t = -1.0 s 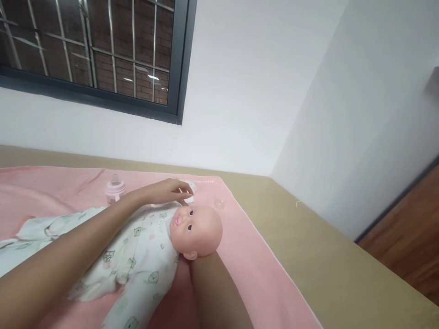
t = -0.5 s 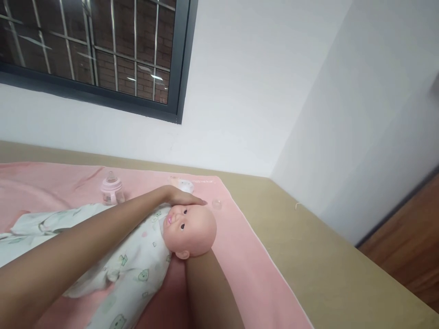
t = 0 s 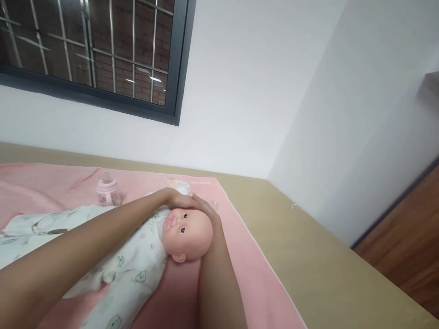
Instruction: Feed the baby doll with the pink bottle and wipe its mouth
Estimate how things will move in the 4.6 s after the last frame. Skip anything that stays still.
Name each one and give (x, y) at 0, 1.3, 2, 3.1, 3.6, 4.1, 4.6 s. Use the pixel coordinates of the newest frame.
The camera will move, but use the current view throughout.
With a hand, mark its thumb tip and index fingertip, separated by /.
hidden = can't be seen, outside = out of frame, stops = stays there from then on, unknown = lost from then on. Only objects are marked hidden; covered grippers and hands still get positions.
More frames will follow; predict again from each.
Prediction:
baby doll in white printed pajamas: (121, 252) (100, 248) stops
folded white tissue: (182, 189) (172, 192) (154, 207) (159, 222) (164, 218) (165, 217) (168, 219)
left hand: (208, 212)/(207, 221) (168, 189)/(169, 186) (168, 206)/(167, 204) (170, 222)/(172, 221) (172, 217)/(175, 218) (176, 216)/(176, 217) (178, 218)/(180, 219)

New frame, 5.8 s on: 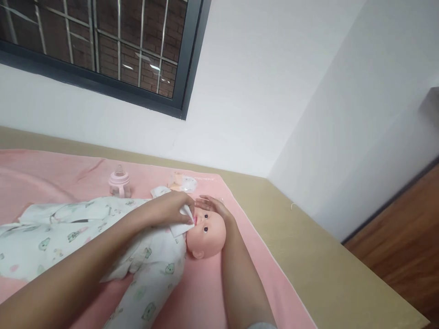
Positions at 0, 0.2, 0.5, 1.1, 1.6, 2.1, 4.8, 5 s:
pink baby bottle: (120, 183) (120, 183) (120, 183) (120, 183) (120, 183) (120, 183) (125, 169) (137, 166)
clear bottle cap: hidden hidden hidden hidden hidden hidden (221, 193) (223, 184)
folded white tissue: (183, 220) (182, 219) (182, 216) (185, 213) (189, 217) (186, 207) (190, 189) (190, 189)
left hand: (190, 221)/(190, 221) (188, 218)/(188, 218) (188, 214)/(188, 215) (192, 211)/(190, 211) (196, 215)/(196, 216) (193, 206)/(192, 201) (131, 173)/(127, 163) (144, 171)/(141, 156)
right hand: (206, 196)/(201, 197) (206, 196)/(201, 197) (206, 196)/(201, 197) (206, 196)/(201, 197) (206, 197)/(201, 197) (207, 193)/(202, 194) (218, 196)/(224, 188) (216, 183)/(224, 178)

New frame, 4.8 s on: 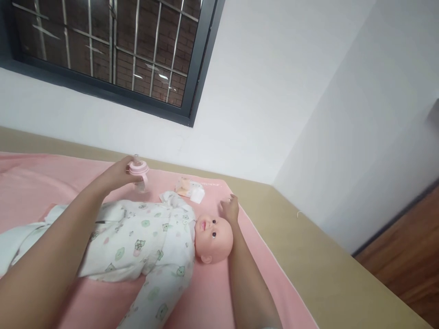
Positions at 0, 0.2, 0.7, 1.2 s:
pink baby bottle: (139, 174) (151, 171) (181, 189) (185, 187)
clear bottle cap: (227, 199) (229, 190) (204, 169) (197, 172)
left hand: (145, 178)/(141, 168) (157, 176)/(154, 162) (184, 195)/(188, 168) (192, 196)/(188, 162)
right hand: (223, 201)/(230, 194) (223, 189)/(230, 184) (197, 175)/(208, 152) (176, 190)/(203, 155)

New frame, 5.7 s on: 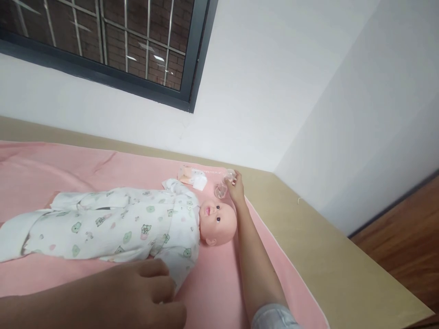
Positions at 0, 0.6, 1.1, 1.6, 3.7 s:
pink baby bottle: (224, 184) (224, 184) (228, 176) (202, 166) (137, 174)
clear bottle cap: (230, 175) (230, 175) (237, 167) (212, 149) (223, 191)
right hand: (226, 179)/(234, 171) (222, 183)/(235, 172) (227, 172)/(241, 162) (196, 166)/(218, 135) (219, 194)/(227, 184)

